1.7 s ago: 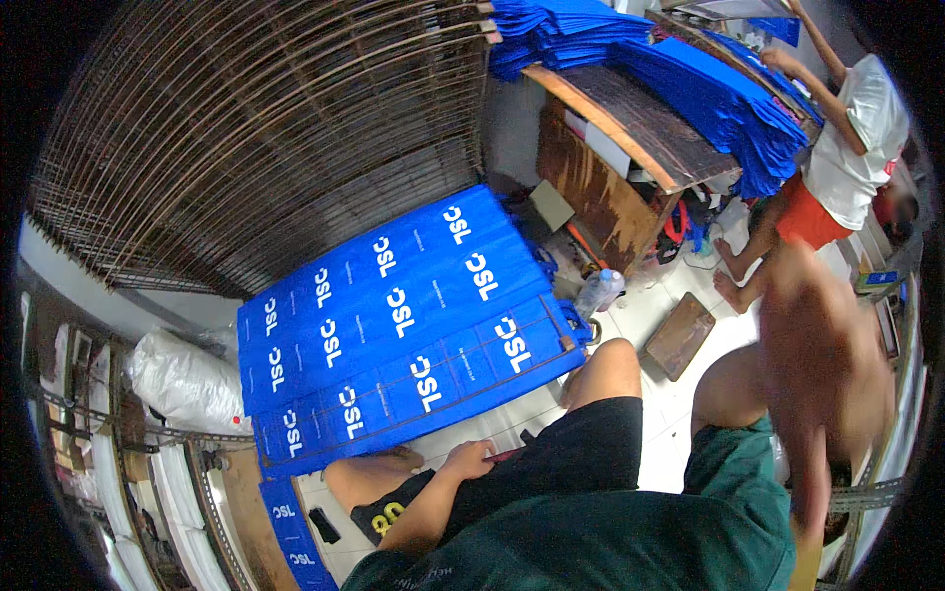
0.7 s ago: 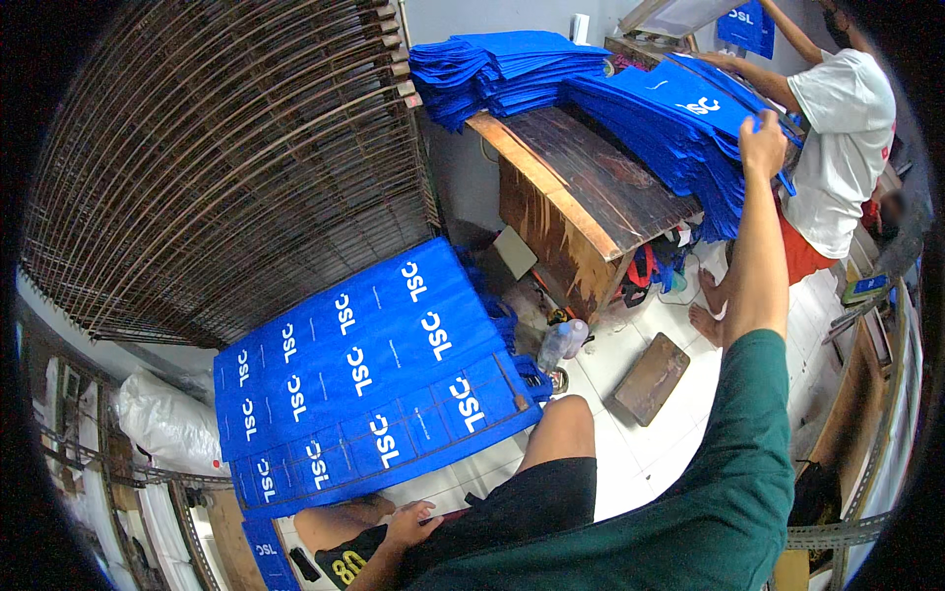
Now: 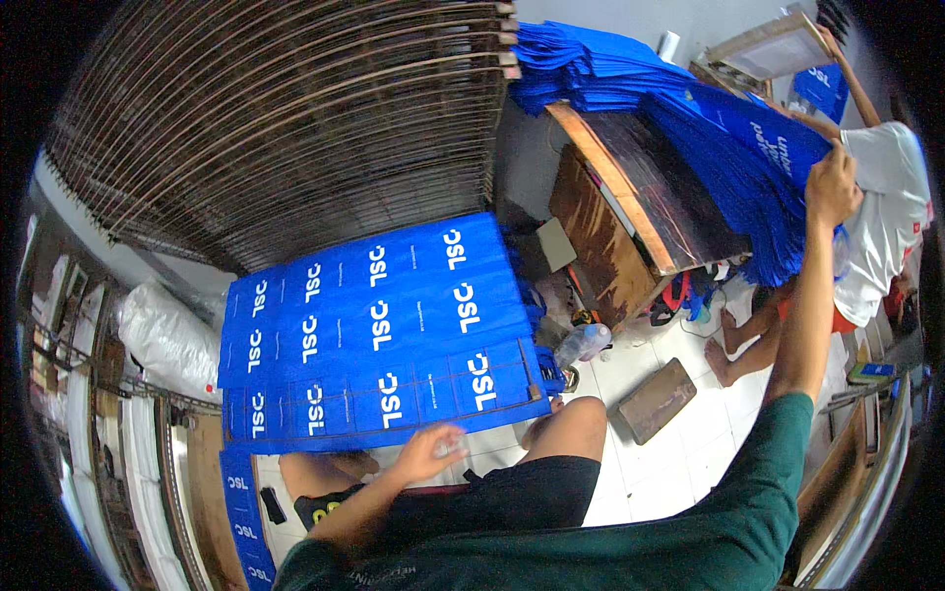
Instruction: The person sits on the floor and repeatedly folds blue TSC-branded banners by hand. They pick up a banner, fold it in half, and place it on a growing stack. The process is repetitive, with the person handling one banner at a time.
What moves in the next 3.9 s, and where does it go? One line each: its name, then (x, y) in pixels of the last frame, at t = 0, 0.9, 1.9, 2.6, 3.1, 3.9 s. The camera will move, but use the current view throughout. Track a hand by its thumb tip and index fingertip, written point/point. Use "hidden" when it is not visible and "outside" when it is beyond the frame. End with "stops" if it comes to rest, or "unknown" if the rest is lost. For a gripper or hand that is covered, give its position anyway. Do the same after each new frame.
blue tote bag with white logo: (759, 140) (494, 434) (226, 419) (248, 419) stops
left hand: (465, 455)/(459, 435) (414, 406)/(410, 397) (233, 443)/(223, 448) (257, 445)/(244, 451) stops
right hand: (830, 156)/(834, 138) (490, 441)/(444, 419) (311, 400)/(297, 397) (327, 415)/(317, 408) (326, 416)/(314, 407) (339, 421)/(322, 406)

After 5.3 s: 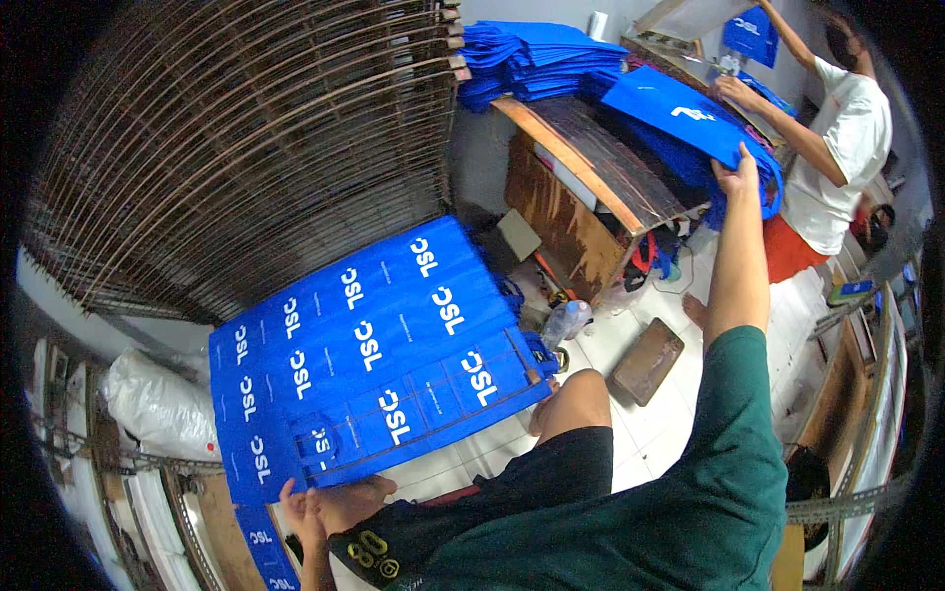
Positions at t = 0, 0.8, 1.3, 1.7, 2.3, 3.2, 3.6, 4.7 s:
blue tote bag with white logo: (681, 114) (445, 393) (268, 440) (310, 456) (306, 453) (306, 448) stops
left hand: (313, 494)/(290, 482) (370, 432)/(429, 409) (249, 456)/(247, 448) (304, 486)/(292, 484) (307, 487)/(293, 488) (306, 488)/(285, 489) (306, 489)/(287, 490) (292, 567)/(281, 560)
right hand: (740, 137)/(730, 138) (526, 321)/(521, 306) (357, 393)/(354, 374) (394, 419)/(397, 417) (386, 414)/(401, 405) (417, 418)/(424, 405) (416, 418)/(418, 409) (492, 408)/(496, 396)

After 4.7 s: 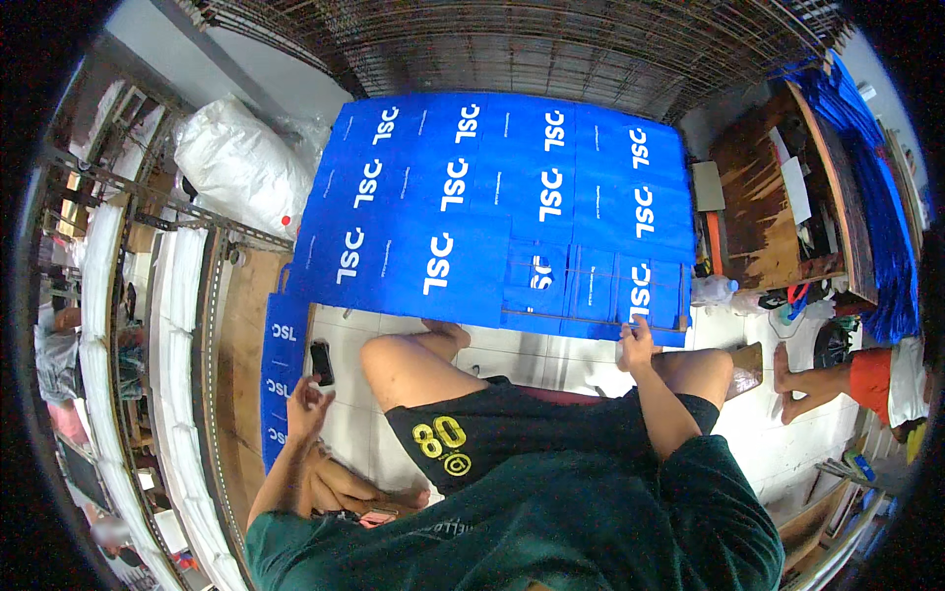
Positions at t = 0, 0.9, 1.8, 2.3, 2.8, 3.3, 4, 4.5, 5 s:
left hand: (330, 396)/(319, 382) (572, 398)/(568, 366) (561, 379)/(552, 356) (555, 374)/(550, 351) (566, 376)/(560, 352) (563, 375)/(558, 350) (561, 377)/(549, 354) (546, 369)/(536, 351) (537, 373)/(525, 356)
right hand: (624, 326)/(632, 316) (612, 353)/(613, 340) (618, 356)/(621, 346) (615, 353)/(618, 344) (614, 351)/(618, 342) (614, 354)/(617, 343) (812, 297)/(813, 280) (919, 309)/(907, 294) (919, 288)/(922, 289)

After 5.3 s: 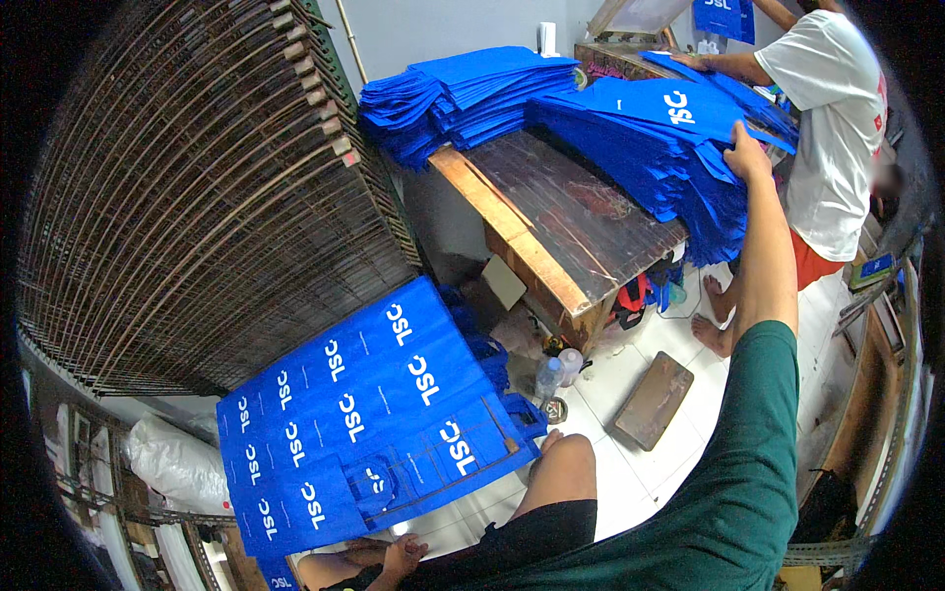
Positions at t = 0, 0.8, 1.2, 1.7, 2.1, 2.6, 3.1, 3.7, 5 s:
blue tote bag with white logo: (664, 108) (407, 269) (358, 528) (249, 527) (290, 508) (318, 525) (362, 495) (361, 489) (364, 487)
left hand: (426, 549)/(415, 539) (410, 458)/(425, 431) (294, 477)/(361, 467) (245, 462)/(238, 426) (254, 551)/(239, 524) (297, 542)/(285, 517) (357, 528)/(347, 518) (356, 527)/(343, 517) (353, 528)/(334, 523)
right hand: (732, 150)/(734, 137) (761, 138)/(734, 105) (482, 530)/(448, 526) (473, 497)/(477, 470) (420, 485)/(383, 499) (402, 468)/(396, 439) (455, 451)/(458, 447) (454, 455)/(455, 449) (468, 453)/(482, 448)

